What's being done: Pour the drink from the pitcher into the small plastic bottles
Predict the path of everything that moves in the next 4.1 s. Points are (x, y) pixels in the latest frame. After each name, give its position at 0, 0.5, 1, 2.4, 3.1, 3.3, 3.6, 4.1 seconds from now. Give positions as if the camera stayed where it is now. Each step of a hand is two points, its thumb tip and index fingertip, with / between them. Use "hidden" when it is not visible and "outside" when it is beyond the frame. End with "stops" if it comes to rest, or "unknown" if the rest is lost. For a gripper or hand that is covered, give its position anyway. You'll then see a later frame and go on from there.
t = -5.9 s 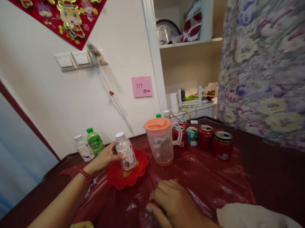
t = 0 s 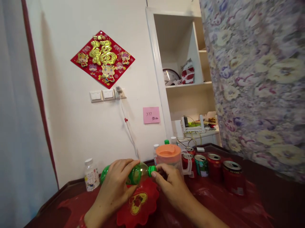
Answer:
green plastic bottle: (126, 174) (127, 175) (128, 175) (134, 184) (134, 184) (135, 184) (135, 183) (132, 187)
clear pitcher with orange lid: (169, 163) (169, 163) (169, 163) (169, 163) (169, 163) (169, 163) (169, 173) (153, 179)
left hand: (133, 180)/(140, 163) (134, 181)/(141, 165) (133, 182)/(141, 165) (136, 175)/(131, 167) (136, 181)/(132, 167) (135, 181)/(133, 167) (136, 181)/(133, 167) (135, 186)/(134, 171)
right hand: (153, 172)/(152, 176) (156, 181)/(151, 172) (155, 184)/(152, 173) outside (188, 151)/(189, 150) (188, 153)/(187, 157) (187, 155)/(189, 165) (177, 147)/(183, 157)

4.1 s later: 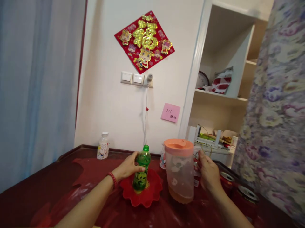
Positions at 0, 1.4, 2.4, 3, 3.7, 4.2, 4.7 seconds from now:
clear pitcher with orange lid: (180, 171) (146, 159) (144, 154) (142, 154) stops
right hand: (200, 151)/(200, 162) (170, 128)/(181, 136) (162, 124)/(176, 131) (158, 123)/(174, 129) (156, 122)/(171, 128) stops

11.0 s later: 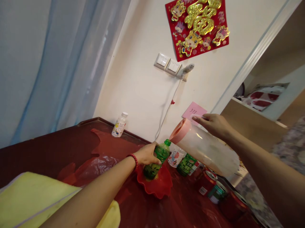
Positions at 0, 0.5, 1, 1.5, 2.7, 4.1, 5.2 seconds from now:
green plastic bottle: (157, 160) (157, 160) (157, 160) (157, 160) (157, 159) (158, 158) (166, 158)
clear pitcher with orange lid: (204, 148) (204, 148) (204, 148) (204, 148) (204, 148) hidden (243, 198)
left hand: (161, 165)/(160, 150) (161, 165)/(161, 150) (161, 165)/(160, 150) (161, 165)/(160, 150) (161, 165)/(160, 150) (163, 161)/(162, 148) (169, 160)/(166, 147)

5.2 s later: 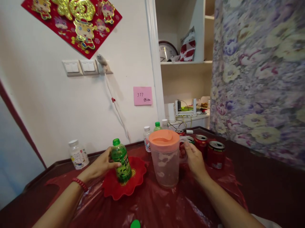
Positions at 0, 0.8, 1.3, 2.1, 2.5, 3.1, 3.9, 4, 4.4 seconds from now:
green plastic bottle: (121, 162) (119, 157) (119, 159) (122, 163) (125, 165) (136, 178) stops
green bottle cap: (136, 224) (136, 224) (136, 224) (139, 223) (138, 222) (155, 171) (153, 174) stops
left hand: (122, 163)/(121, 151) (121, 156)/(119, 147) (120, 159)/(117, 147) (126, 166)/(124, 149) (127, 171)/(128, 150) (136, 189)/(146, 169) (133, 188)/(144, 171) stops
right hand: (185, 142)/(182, 150) (185, 143)/(180, 146) (190, 156)/(192, 150) outside/(136, 227) (138, 222)/(134, 217) (159, 175)/(155, 167) (157, 179)/(149, 173) (157, 179)/(149, 173) (157, 182)/(151, 172)

